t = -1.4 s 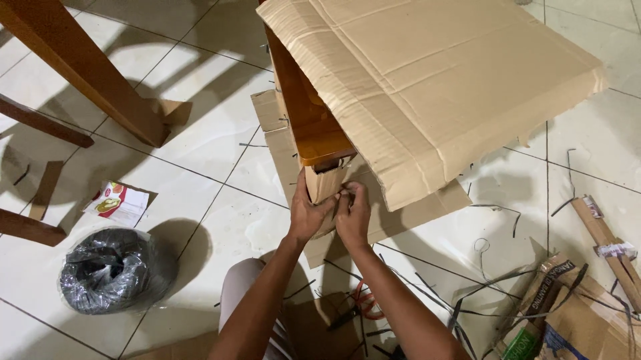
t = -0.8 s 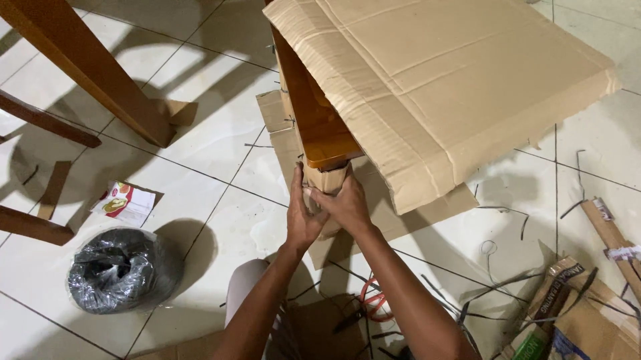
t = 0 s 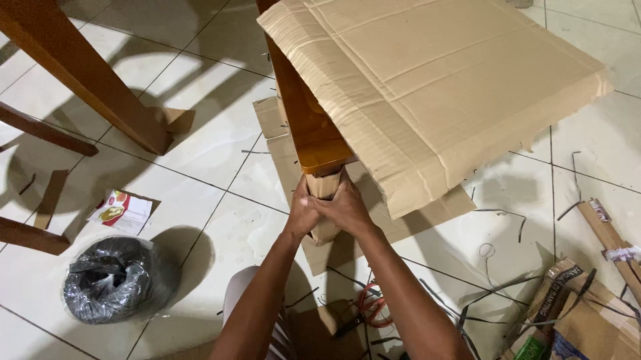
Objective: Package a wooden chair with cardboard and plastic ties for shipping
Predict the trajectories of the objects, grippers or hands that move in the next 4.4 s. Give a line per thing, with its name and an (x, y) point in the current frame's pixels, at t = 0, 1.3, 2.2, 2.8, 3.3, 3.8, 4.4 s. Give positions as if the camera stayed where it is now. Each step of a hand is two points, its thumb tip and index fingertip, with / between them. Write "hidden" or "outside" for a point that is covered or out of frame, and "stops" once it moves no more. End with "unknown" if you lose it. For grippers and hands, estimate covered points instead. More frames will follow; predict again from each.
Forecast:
folded cardboard sleeve: (324, 195) (325, 198) (326, 208) (328, 213) (324, 212) stops
left hand: (336, 194)/(328, 169) (340, 202)/(327, 165) (332, 224)/(301, 194) (337, 228)/(310, 200) (336, 228)/(288, 209) (332, 232)/(319, 212) (332, 235)/(321, 215)
right hand: (308, 201)/(331, 172) (307, 232)/(332, 217) (313, 239)/(322, 230) (322, 243)/(324, 233) (318, 233)/(317, 228) (321, 245)/(317, 235) (325, 237)/(329, 218)

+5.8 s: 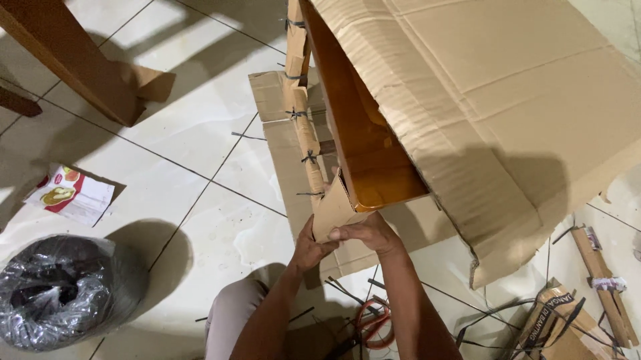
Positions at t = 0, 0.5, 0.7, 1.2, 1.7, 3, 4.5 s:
folded cardboard sleeve: (332, 214) (331, 209) (330, 211) (343, 204) (345, 202) (336, 202) (336, 204)
short dark plastic tie: hidden hidden hidden hidden hidden (385, 274) (410, 233)
left hand: (344, 244)/(334, 221) (340, 241)/(327, 215) (330, 249)/(304, 214) (368, 227)/(355, 173) (354, 219)/(355, 185) (350, 207)/(346, 176) (355, 211)/(344, 178)
right hand: (331, 233)/(329, 196) (324, 222)/(332, 201) (324, 224)/(335, 193) (336, 222)/(340, 191) (333, 227)/(339, 206) (400, 284)/(401, 280) (413, 236)/(410, 233)

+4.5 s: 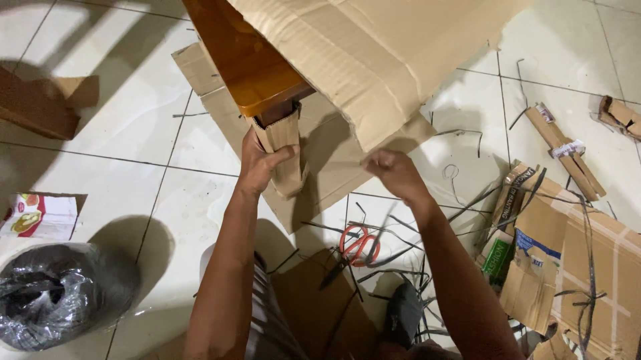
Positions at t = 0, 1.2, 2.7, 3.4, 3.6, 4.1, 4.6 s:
folded cardboard sleeve: (282, 150) (290, 146) (283, 154) (271, 150) (265, 155) (269, 180) (269, 180)
short dark plastic tie: (365, 163) (408, 150) (297, 145) (271, 165) (238, 159) (267, 183) (281, 185)
left hand: (301, 152)/(283, 124) (295, 150)/(280, 121) (245, 137)/(268, 126) (250, 143)/(267, 147) (240, 142)/(242, 117) (259, 182)/(254, 161) (280, 185)/(267, 171)
right hand: (367, 165)/(365, 164) (412, 166)/(413, 169) (309, 147)/(302, 148) (270, 173)/(267, 173) (275, 174)/(272, 179) (299, 181)/(296, 176) (299, 199)/(294, 183)

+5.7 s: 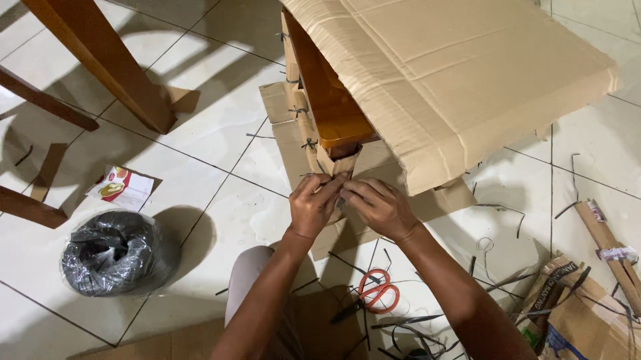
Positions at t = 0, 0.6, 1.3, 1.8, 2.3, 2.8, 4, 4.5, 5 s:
short dark plastic tie: (339, 186) (336, 180) (328, 180) (330, 178) (332, 177) (331, 181) (330, 173) stops
left hand: (340, 183)/(343, 181) (333, 186)/(336, 187) (324, 183)/(328, 191) (311, 169)/(318, 178) (320, 176)/(327, 188) (310, 175)/(316, 181) (318, 182)/(323, 194) (320, 179)/(328, 183) (329, 178)/(329, 176)
right hand: (350, 192)/(349, 195) (347, 184)/(345, 185) (333, 191)/(334, 189) (348, 182)/(350, 181) (349, 192)/(341, 177) (349, 188)/(342, 186) (337, 183)/(334, 172) (338, 181)/(331, 175) (337, 182)/(331, 178)

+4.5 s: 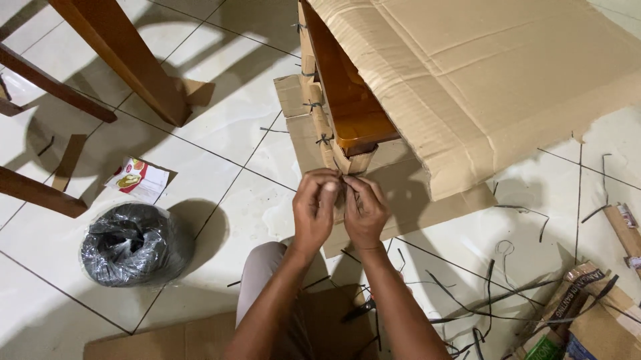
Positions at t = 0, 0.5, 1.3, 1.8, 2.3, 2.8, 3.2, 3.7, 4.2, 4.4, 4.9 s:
left hand: (331, 180)/(339, 184) (340, 179)/(341, 178) (340, 180)/(342, 181) (338, 179)/(339, 179) (339, 180)/(340, 180) (338, 182)/(344, 183) (333, 181)/(340, 175) (339, 177)/(343, 175) (337, 175)/(340, 176) (334, 172)/(338, 171) (334, 182)/(333, 179)
right hand: (350, 182)/(343, 176) (349, 183)/(343, 179) (350, 188)/(347, 179) (348, 189)/(351, 185) (348, 188)/(345, 180) (346, 187)/(344, 180) (346, 186)/(346, 180) (345, 185)/(345, 181) (347, 186)/(346, 182) (349, 189)/(349, 186) (342, 197)/(341, 195)

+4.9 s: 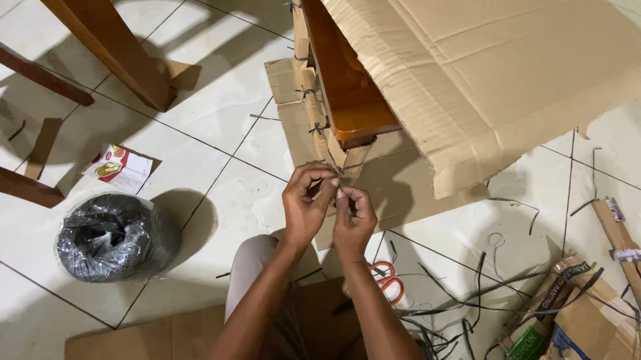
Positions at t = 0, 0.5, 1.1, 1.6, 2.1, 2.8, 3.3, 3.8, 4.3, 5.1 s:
long dark plastic tie: (489, 290) (489, 290) (489, 290) (489, 290) (489, 290) (489, 290) (555, 291) (612, 294) (601, 310) outside
left hand: (334, 178)/(333, 175) (338, 178)/(339, 176) (338, 179)/(340, 179) (338, 193)/(340, 193) (355, 247)/(355, 246) (394, 300)/(389, 292) (415, 356)/(419, 350) (409, 284)/(405, 291) (434, 301)/(435, 296) (447, 331)/(456, 320)
right hand: (341, 193)/(341, 190) (347, 197)/(342, 193) (346, 201)/(340, 199) (333, 233)/(332, 232) (400, 264)/(388, 256) (502, 311)/(502, 310) outside/(456, 348) (573, 298)/(577, 316) (508, 331)/(504, 329) (500, 299)/(493, 293)

